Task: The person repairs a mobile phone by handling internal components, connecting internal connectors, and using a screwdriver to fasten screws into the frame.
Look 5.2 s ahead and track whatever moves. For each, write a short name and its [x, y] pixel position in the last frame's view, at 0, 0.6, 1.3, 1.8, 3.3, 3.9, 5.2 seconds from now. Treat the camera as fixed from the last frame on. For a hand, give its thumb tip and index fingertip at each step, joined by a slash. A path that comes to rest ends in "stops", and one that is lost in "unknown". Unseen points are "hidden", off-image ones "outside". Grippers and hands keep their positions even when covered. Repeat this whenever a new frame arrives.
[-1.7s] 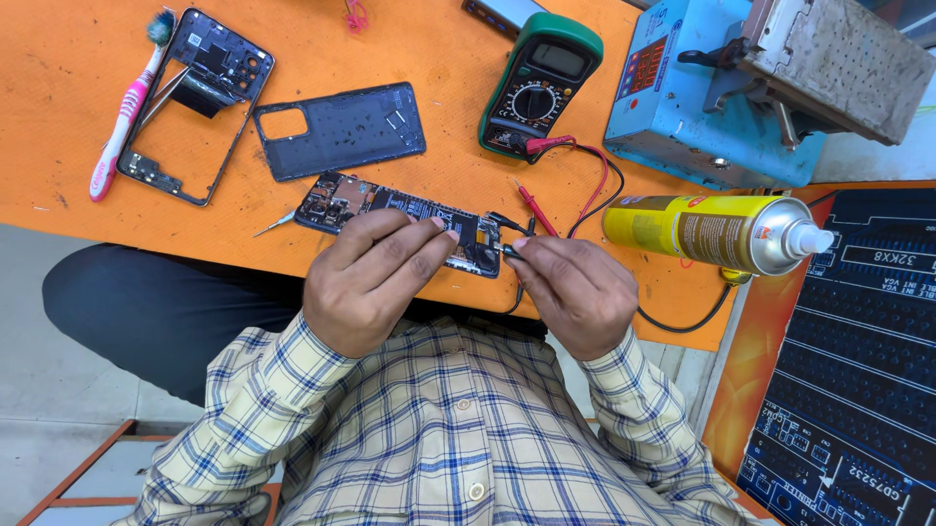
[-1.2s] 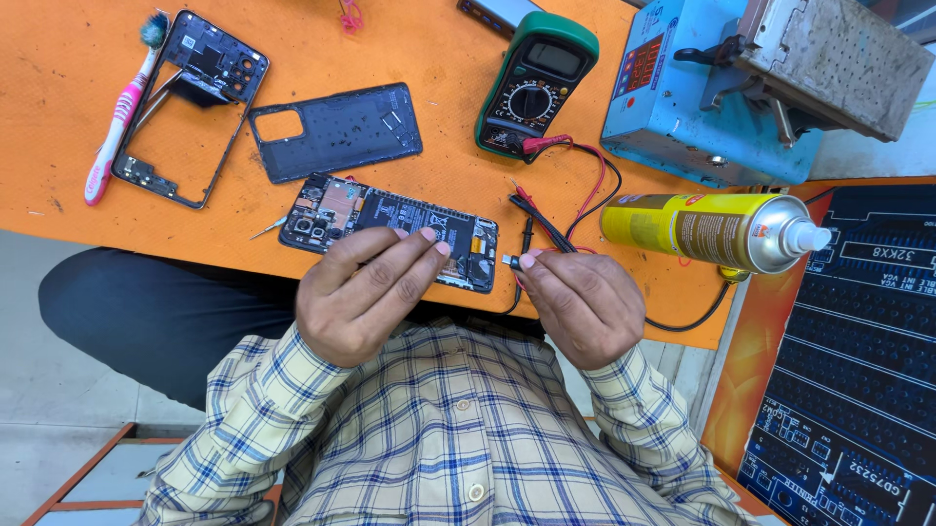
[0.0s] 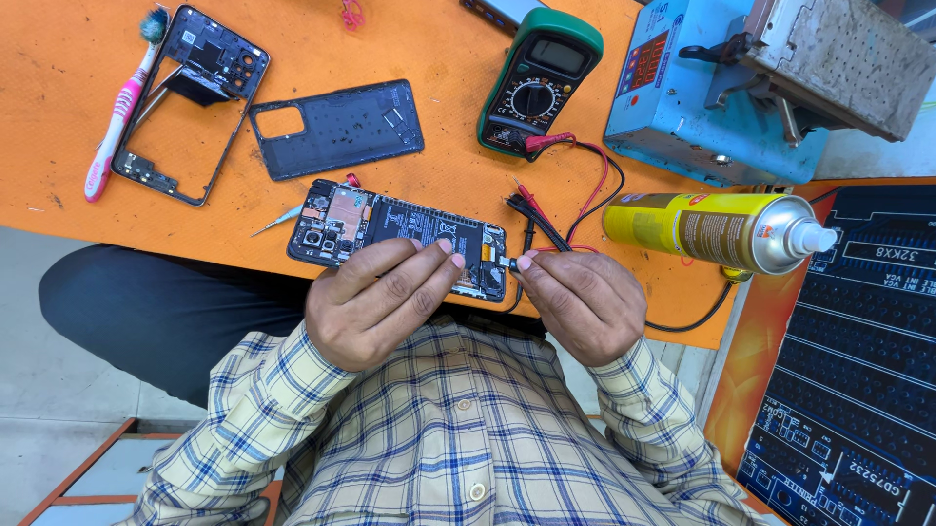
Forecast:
opened smartphone: [398, 241] [409, 234] [435, 189] [433, 198] [423, 197] [427, 192] [427, 203]
black multi-head charging cable: [534, 257] [505, 190] stops
left hand: [433, 275]/[454, 250] [434, 273]/[457, 237] [409, 241]/[360, 186] [433, 218]/[438, 207] [432, 225]/[435, 214] [436, 215]/[435, 230] [424, 224]/[430, 206]
right hand: [520, 271]/[525, 261] [495, 265]/[501, 232] [494, 224]/[495, 204] [480, 235]/[487, 203] [516, 349]/[553, 278] [485, 232]/[494, 199] [484, 236]/[495, 216]

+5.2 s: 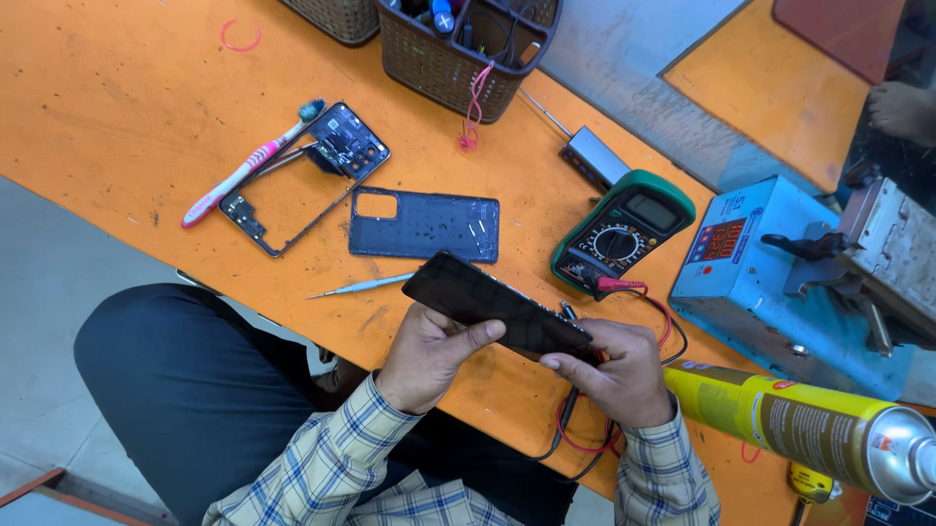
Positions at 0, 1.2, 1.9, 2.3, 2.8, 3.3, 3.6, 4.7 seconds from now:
opened smartphone: [500, 311] [493, 308] [492, 304] [492, 304] [492, 306] [490, 305] [490, 305] [481, 370]
left hand: [496, 331]/[505, 315] [498, 334]/[506, 319] [498, 332]/[506, 322] [498, 332]/[507, 321] [499, 334]/[506, 322] [496, 333]/[504, 320] [492, 333]/[499, 321] [467, 375]/[504, 363]
right hand: [546, 359]/[559, 341] [571, 363]/[576, 346] [573, 360]/[581, 351] [573, 361]/[580, 352] [574, 362]/[579, 351] [573, 363]/[585, 355] [577, 364]/[591, 358] [551, 392]/[552, 326]

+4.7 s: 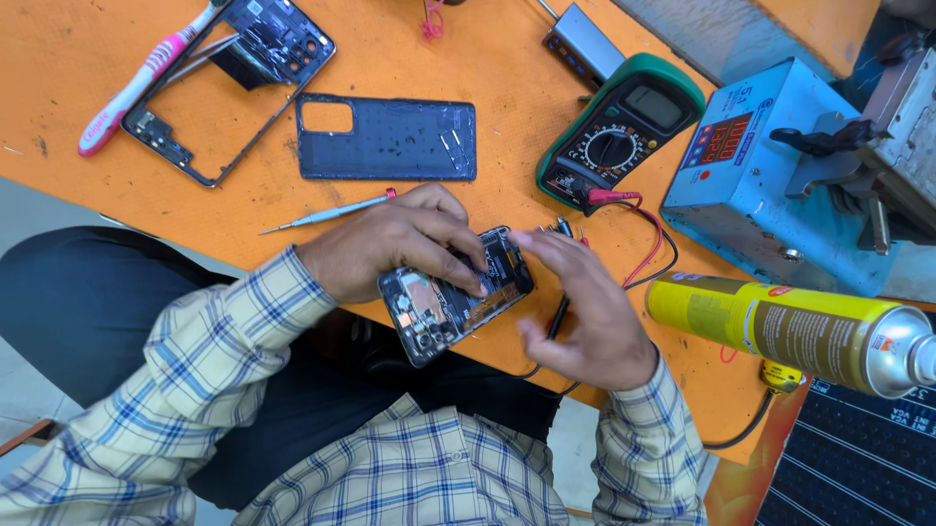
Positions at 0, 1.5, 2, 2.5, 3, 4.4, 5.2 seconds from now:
opened smartphone: [455, 294] [458, 265] stops
phone midframe with camera cover: [228, 85] [256, 80] [408, 86] [483, 180] [509, 243] [461, 268] [459, 267]
precision screwdriver with red cap: [331, 213] [331, 213] [331, 213] [331, 213] [331, 210] [236, 126] [236, 126]
left hand: [440, 301]/[479, 285] [249, 147]/[235, 145] [365, 210]/[362, 201] [439, 284]/[438, 265] [328, 224]/[317, 210] [389, 253]/[390, 234] [392, 252]/[388, 231]
right hand: [530, 313]/[529, 241] [473, 318]/[514, 235] [456, 294]/[532, 200] [475, 306]/[555, 202] [539, 327]/[595, 231] [509, 343]/[528, 243] [514, 344]/[530, 259]

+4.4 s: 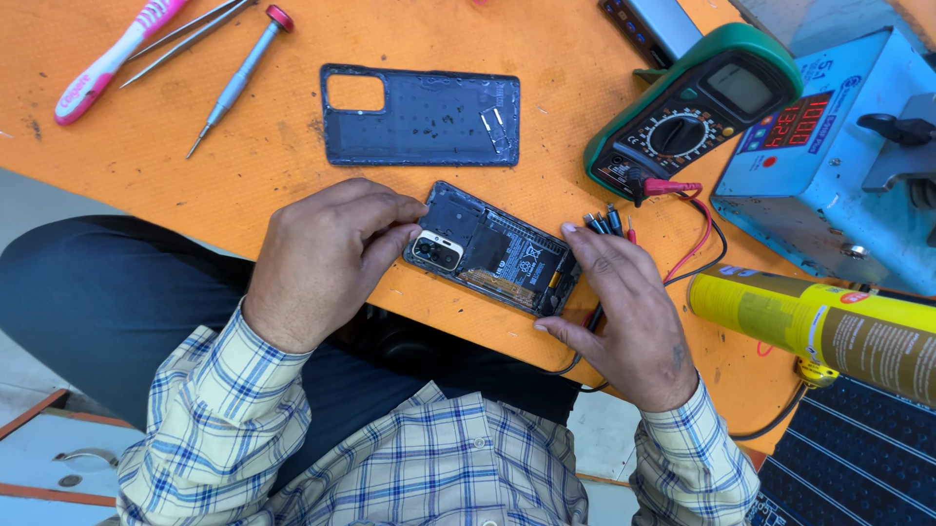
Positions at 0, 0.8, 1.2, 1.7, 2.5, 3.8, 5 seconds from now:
opened smartphone: [493, 251] [495, 251] [496, 247] [557, 291] [552, 297] [558, 277] [509, 242]
phone midframe with camera cover: [493, 251] [491, 250] [493, 244] [557, 285] [554, 293] [562, 271] [506, 232]
left hand: [415, 233]/[416, 212] [419, 233]/[414, 209] [535, 327]/[547, 293] [554, 305]/[566, 269] [530, 338]/[562, 311] [525, 280]/[542, 242] [486, 224]/[502, 203]
right hand: [540, 331]/[569, 225] [544, 331]/[568, 242] [552, 314]/[573, 241] [603, 297]/[631, 264] [593, 325]/[623, 248] [621, 296]/[617, 252] [565, 213]/[564, 220]

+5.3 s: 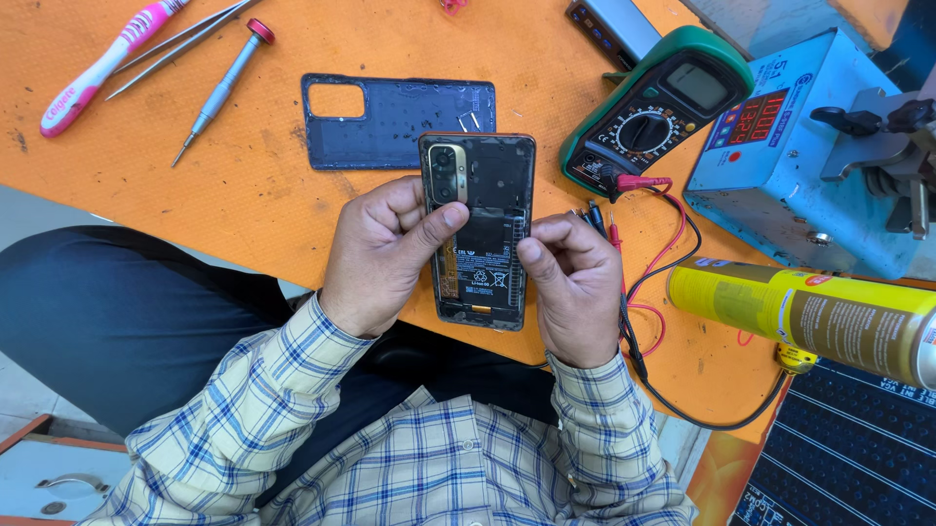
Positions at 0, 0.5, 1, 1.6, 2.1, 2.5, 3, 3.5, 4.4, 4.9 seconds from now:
opened smartphone: [478, 229] [468, 218] [459, 206] [496, 258] [500, 258] [500, 255] [504, 251] [513, 224] [431, 253] [423, 256]
phone midframe with camera cover: [478, 224] [468, 214] [459, 202] [496, 255] [500, 255] [500, 253] [504, 248] [513, 224] [431, 253] [423, 256]
left hand: [458, 211]/[473, 198] [446, 199]/[460, 185] [434, 188]/[452, 176] [504, 260]/[456, 255] [515, 274]/[467, 275] [510, 297]/[456, 296] [503, 318]/[452, 320] [481, 302]/[441, 307] [405, 269]/[416, 238] [406, 271]/[418, 247]
right hand: [529, 242]/[528, 236] [521, 265]/[518, 247] [507, 303]/[506, 289] [539, 211]/[500, 204] [536, 209]/[500, 209] [536, 205]/[502, 215] [546, 200]/[505, 204] [564, 198]/[527, 190] [456, 260]/[463, 237] [435, 264]/[443, 248]

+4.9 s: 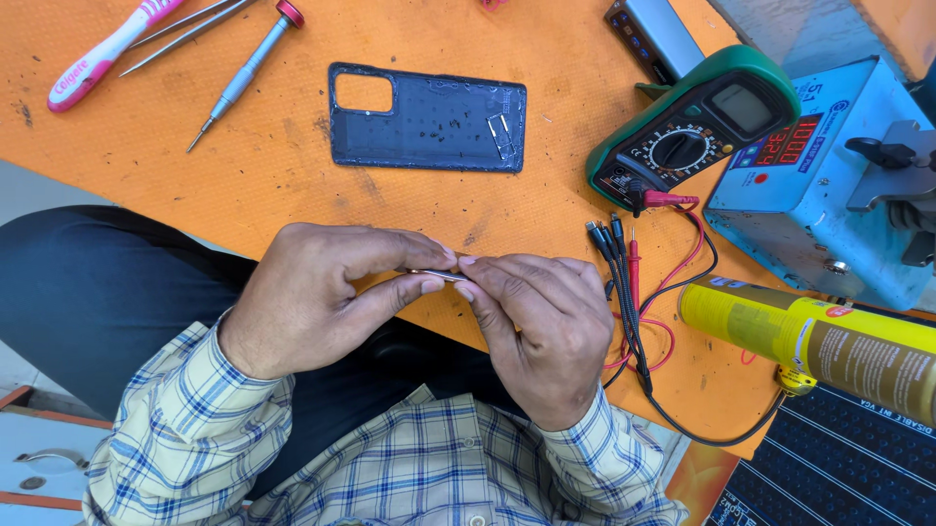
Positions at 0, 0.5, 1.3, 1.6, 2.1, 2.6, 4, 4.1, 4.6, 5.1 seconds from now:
opened smartphone: [450, 275] [451, 276] [479, 251] [475, 254] [463, 259] [463, 259] [463, 259] [463, 259] [469, 266] [461, 263]
phone midframe with camera cover: [450, 275] [451, 275] [484, 251] [480, 254] [467, 260] [467, 260] [467, 260] [467, 260] [477, 269] [475, 268]
precision screwdriver with red cap: [243, 76] [243, 76] [243, 76] [243, 76] [249, 71] [258, 95] [451, 174] [451, 175] [457, 191] [467, 206]
dark blue phone back cover: [427, 118] [427, 118] [427, 118] [427, 118] [427, 118] [419, 118] [478, 154] stops
left hand: [429, 286]/[442, 261] [414, 278]/[431, 251] [421, 244]/[407, 195] [412, 279]/[410, 197] [258, 106]/[234, 59] [245, 150]/[192, 59] [458, 190]/[412, 111] [458, 187]/[412, 111] [477, 215]/[417, 128] [482, 229]/[446, 142]
right hand: [461, 282]/[470, 266] [458, 288]/[470, 256] [516, 305]/[575, 195] [518, 305]/[572, 200] [502, 303]/[553, 191] [481, 164]/[449, 41] [542, 251]/[551, 234] [541, 252]/[550, 234] [525, 264]/[541, 242] [519, 269]/[538, 240]

